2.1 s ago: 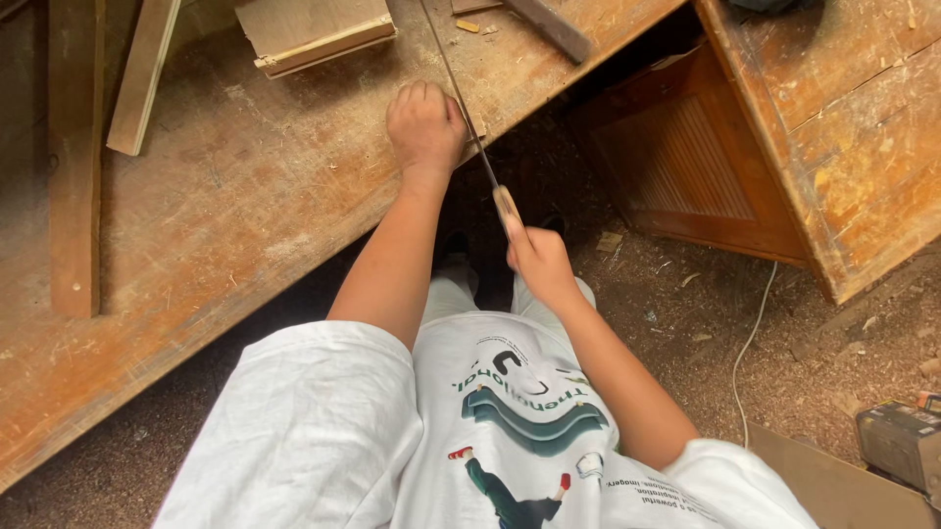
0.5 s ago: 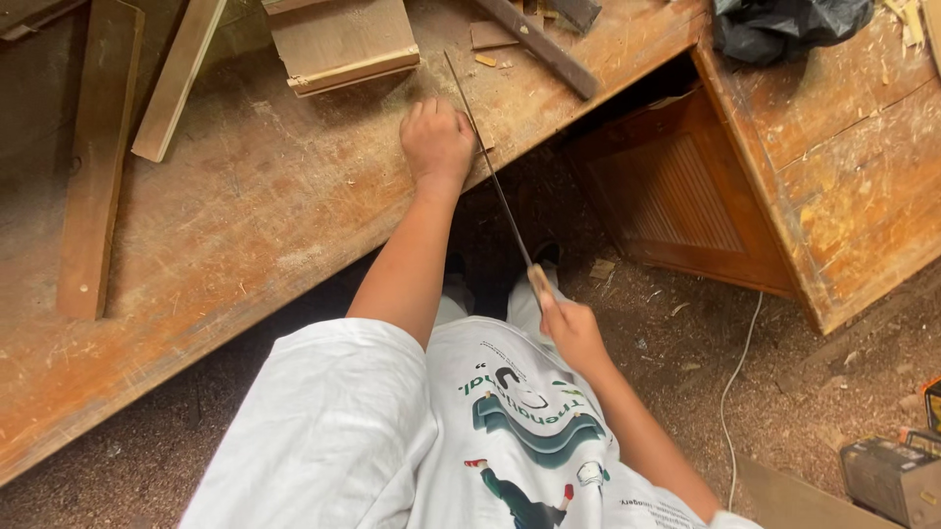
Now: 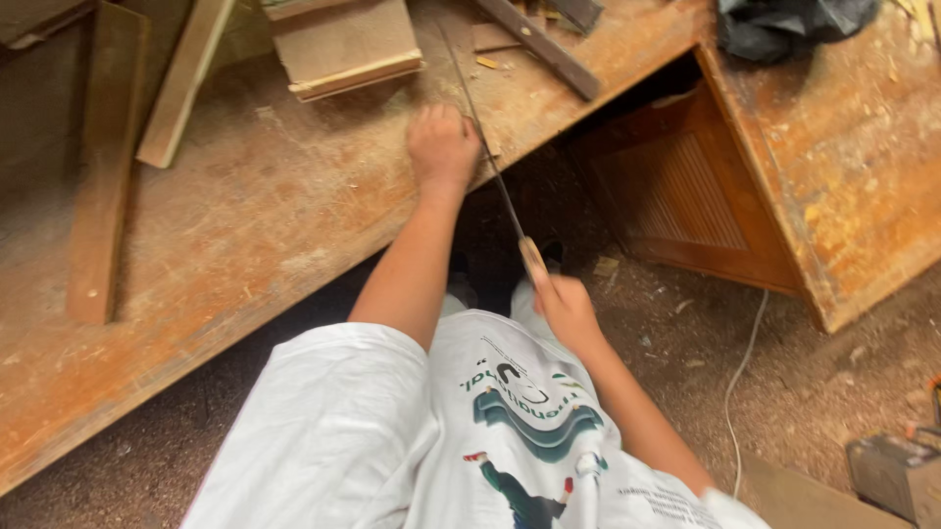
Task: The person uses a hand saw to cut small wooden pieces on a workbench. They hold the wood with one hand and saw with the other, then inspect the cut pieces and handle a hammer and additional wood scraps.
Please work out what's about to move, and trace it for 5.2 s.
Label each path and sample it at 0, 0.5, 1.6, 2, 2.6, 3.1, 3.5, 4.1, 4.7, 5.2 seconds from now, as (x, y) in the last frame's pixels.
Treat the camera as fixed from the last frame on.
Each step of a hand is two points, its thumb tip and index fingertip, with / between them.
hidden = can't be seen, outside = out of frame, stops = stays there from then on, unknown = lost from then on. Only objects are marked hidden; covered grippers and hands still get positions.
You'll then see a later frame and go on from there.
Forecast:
hand saw: (497, 176) (485, 140) (490, 150) (493, 125) (500, 118) (603, 152) (583, 155) (587, 174) (544, 166) (526, 165)
small flat wood strip: (490, 150) (489, 152) (490, 142) (485, 144) (462, 146) (534, 148) (515, 134) (487, 151) (503, 159) (500, 153)
left hand: (465, 120)/(455, 123) (467, 118)/(460, 120) (466, 108)/(459, 113) (471, 103)/(464, 107) (472, 167)/(464, 136) (535, 169)/(539, 138) (485, 122)/(514, 165) (508, 180)/(498, 126) (512, 167)/(495, 157) (487, 137)/(472, 159)
right hand: (538, 274)/(541, 311) (519, 231)/(517, 268) (518, 224)/(519, 260) (511, 239)/(519, 263) (531, 261)/(539, 287) (593, 322)/(584, 339) (580, 318)/(578, 338) (593, 341)/(580, 353) (577, 311)/(570, 335) (560, 265)/(552, 305)

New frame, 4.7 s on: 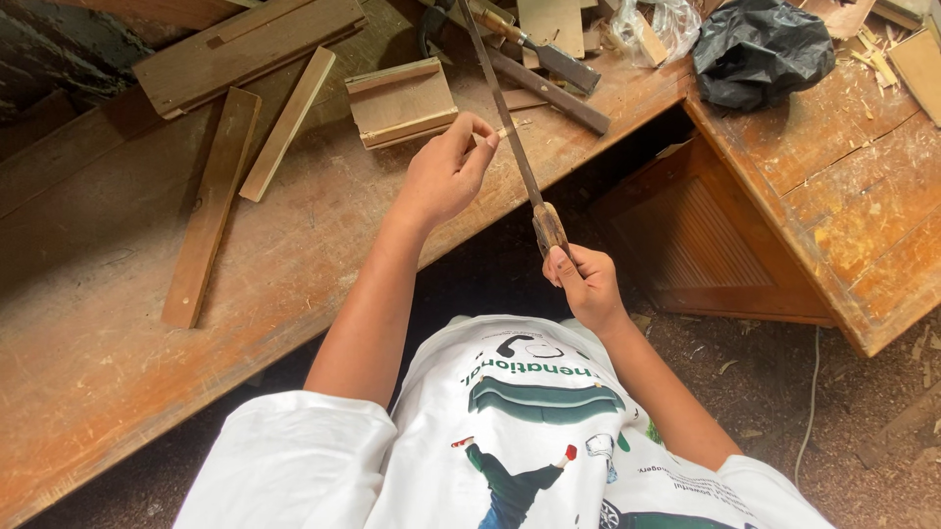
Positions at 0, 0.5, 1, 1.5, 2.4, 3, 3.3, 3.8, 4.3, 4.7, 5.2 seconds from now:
hand saw: (518, 147) (519, 173) (517, 187) (521, 193) (517, 193) (515, 188) (511, 179) (510, 175) (508, 177) (547, 131) (556, 41)
small flat wood strip: (488, 140) (503, 182) (499, 189) (502, 185) (497, 173) (492, 171) (494, 169) (493, 164) (492, 161) (463, 126) (460, 66)
left hand: (493, 140)/(484, 143) (492, 171)/(482, 191) (488, 174)/(478, 196) (489, 170)/(478, 189) (485, 161)/(476, 183) (480, 185)/(489, 165) (479, 193)/(486, 169) (485, 181)/(485, 169) (488, 170)/(483, 167) (463, 121)/(469, 126) (447, 65)/(435, 45)
right hand: (556, 254)/(556, 282) (553, 253)/(551, 289) (547, 263)/(546, 295) (549, 269)/(550, 303) (553, 272)/(556, 304) (548, 258)/(561, 293) (543, 250)/(555, 287) (544, 251)/(558, 288) (545, 258)/(558, 291) (565, 220)/(562, 254) (566, 134)/(581, 157)

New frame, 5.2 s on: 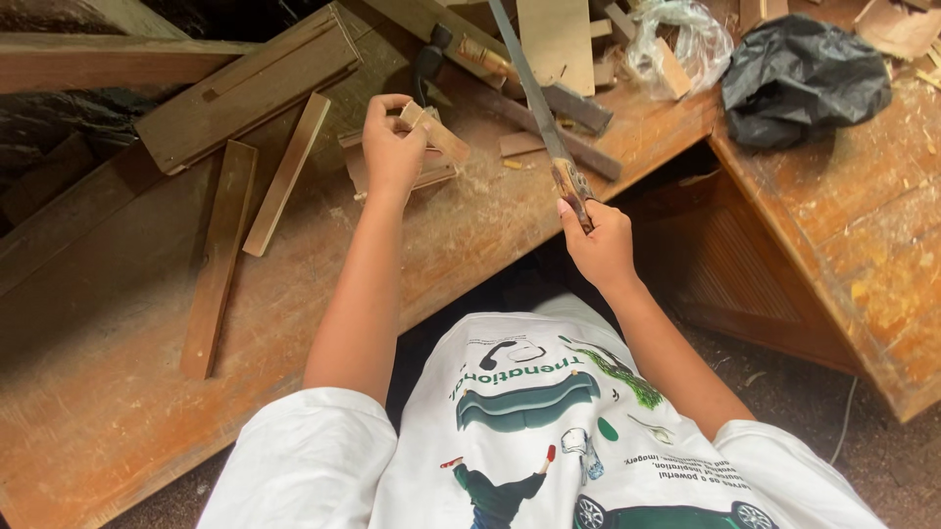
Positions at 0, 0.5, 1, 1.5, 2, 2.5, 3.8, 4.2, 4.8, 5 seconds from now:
hand saw: (541, 110) (546, 3) (481, 13) outside stops
small flat wood strip: (435, 132) (452, 81) stops
small plywood assembly with side rails: (416, 162) (416, 162) (454, 141) (492, 113) (497, 99) (487, 94) (494, 98) (506, 93) (506, 141) (511, 144)
left hand: (424, 124)/(410, 101) (457, 164)/(417, 53) (455, 151)/(426, 93) (421, 93)/(468, 83) (494, 165)/(420, 58) (426, 98)/(418, 53) (466, 111)/(441, 54) (469, 118)/(449, 58) (538, 205)/(510, 44) (512, 143)/(514, 51)
right hand: (560, 205)/(579, 229) (567, 104)/(587, 114) (526, 91)/(545, 87) (526, 72)/(505, 59) (555, 123)/(512, 33) (518, 97)/(512, 25) (527, 100)/(551, 67) (532, 91)/(556, 57) (529, 99)/(543, 62) (535, 114)/(547, 63)

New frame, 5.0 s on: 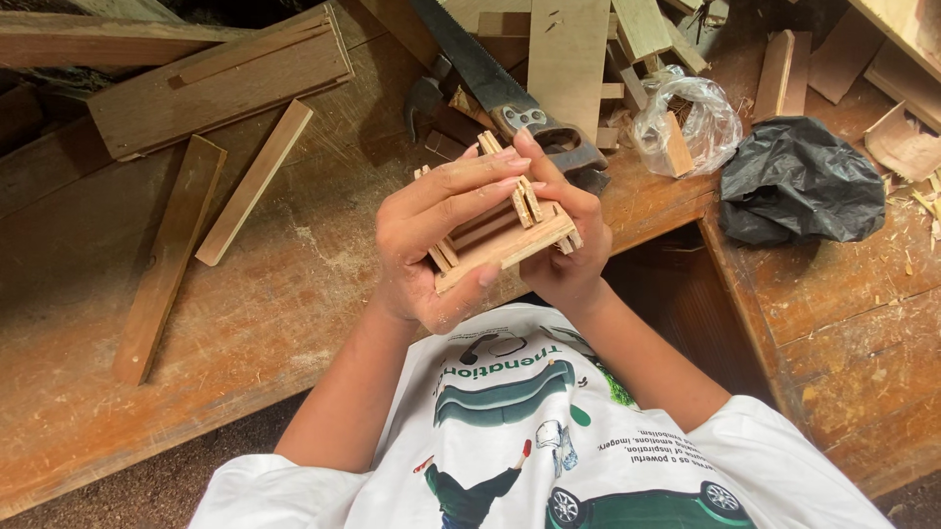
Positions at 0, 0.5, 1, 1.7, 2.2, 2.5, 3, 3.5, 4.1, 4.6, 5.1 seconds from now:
small plywood assembly with side rails: (497, 228) (502, 232) (501, 250) (509, 249) (429, 218) (438, 211) (428, 222) (429, 227) (432, 224) (436, 213) (431, 214)
claw hammer: (445, 118) (445, 118) (445, 118) (445, 118) (492, 145) (487, 140) (496, 214) (499, 228) (492, 218) (501, 207) (495, 206)
left hand: (497, 272)/(511, 184) (485, 272)/(509, 198) (465, 270)/(508, 206) (487, 237)/(514, 218) (427, 199)/(419, 183) (425, 200)/(417, 187) (410, 208)/(402, 203) (408, 209)/(402, 202) (415, 209)/(409, 200) (419, 204)/(412, 193) (413, 210)/(407, 204)
right hand: (523, 230)/(540, 184) (505, 238)/(537, 177) (506, 260)/(549, 214) (500, 206)/(498, 147) (552, 218)/(576, 187) (552, 215)/(568, 191) (570, 302)/(579, 324) (573, 313)/(580, 339) (562, 306)/(572, 337) (568, 295)/(583, 326) (569, 301)/(581, 330)

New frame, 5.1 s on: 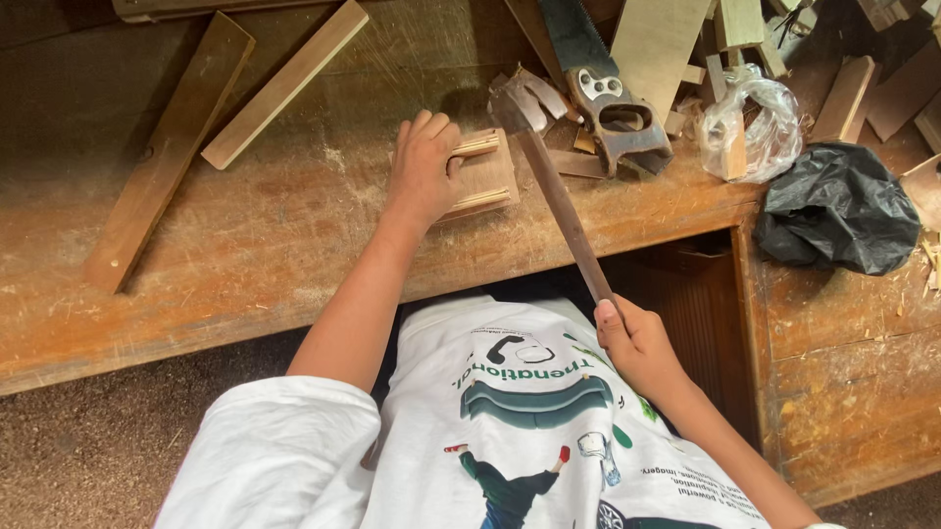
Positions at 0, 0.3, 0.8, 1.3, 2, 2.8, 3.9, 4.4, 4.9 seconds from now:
small plywood assembly with side rails: (473, 175) (473, 176) (466, 171) (470, 134) (481, 109) (470, 109) (412, 61) (396, 25) (388, 18)
claw hammer: (551, 184) (554, 188) (566, 194) (528, 156) (481, 152) (537, 92) (570, 86) stops
left hand: (454, 166)/(451, 157) (454, 167)/(451, 159) (455, 172)/(437, 123) (470, 191)/(405, 112) (473, 167)/(406, 102) (458, 170)/(410, 87) (478, 40)/outside (456, 47)/outside (440, 51)/outside
right hand: (603, 303)/(606, 334) (601, 310)/(603, 339) (591, 308)/(597, 321) (549, 259)/(563, 282) (525, 240)/(552, 260) (572, 199)/(572, 225) (599, 176)/(602, 208) (598, 176)/(592, 207) (595, 176)/(589, 205)

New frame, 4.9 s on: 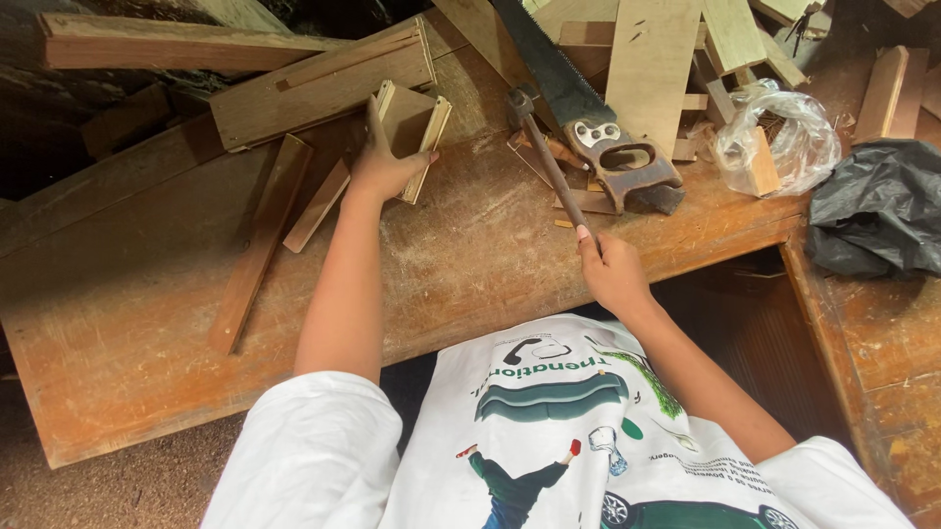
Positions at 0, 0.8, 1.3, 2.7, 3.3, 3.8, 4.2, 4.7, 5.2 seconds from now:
small plywood assembly with side rails: (406, 135) (403, 134) (373, 148) (428, 128) stops
claw hammer: (550, 165) (552, 170) (509, 185) (493, 185) (493, 185) (493, 185) (493, 185) (493, 185) hidden
plywood board with torn patch: hidden outside outside outside outside outside outside (904, 84) (814, 48)
left hand: (436, 159)/(362, 91) (433, 156)/(365, 92) (449, 156)/(419, 106) (506, 276)/(520, 244) (688, 213)/(704, 211) outside/(940, 77) outside (939, 128)/(923, 118) (667, 105)/(720, 89)
right hand: (580, 231)/(585, 256) (573, 242)/(582, 270) (545, 248)/(564, 257) (561, 288)/(558, 292) outside outside outside outside outside

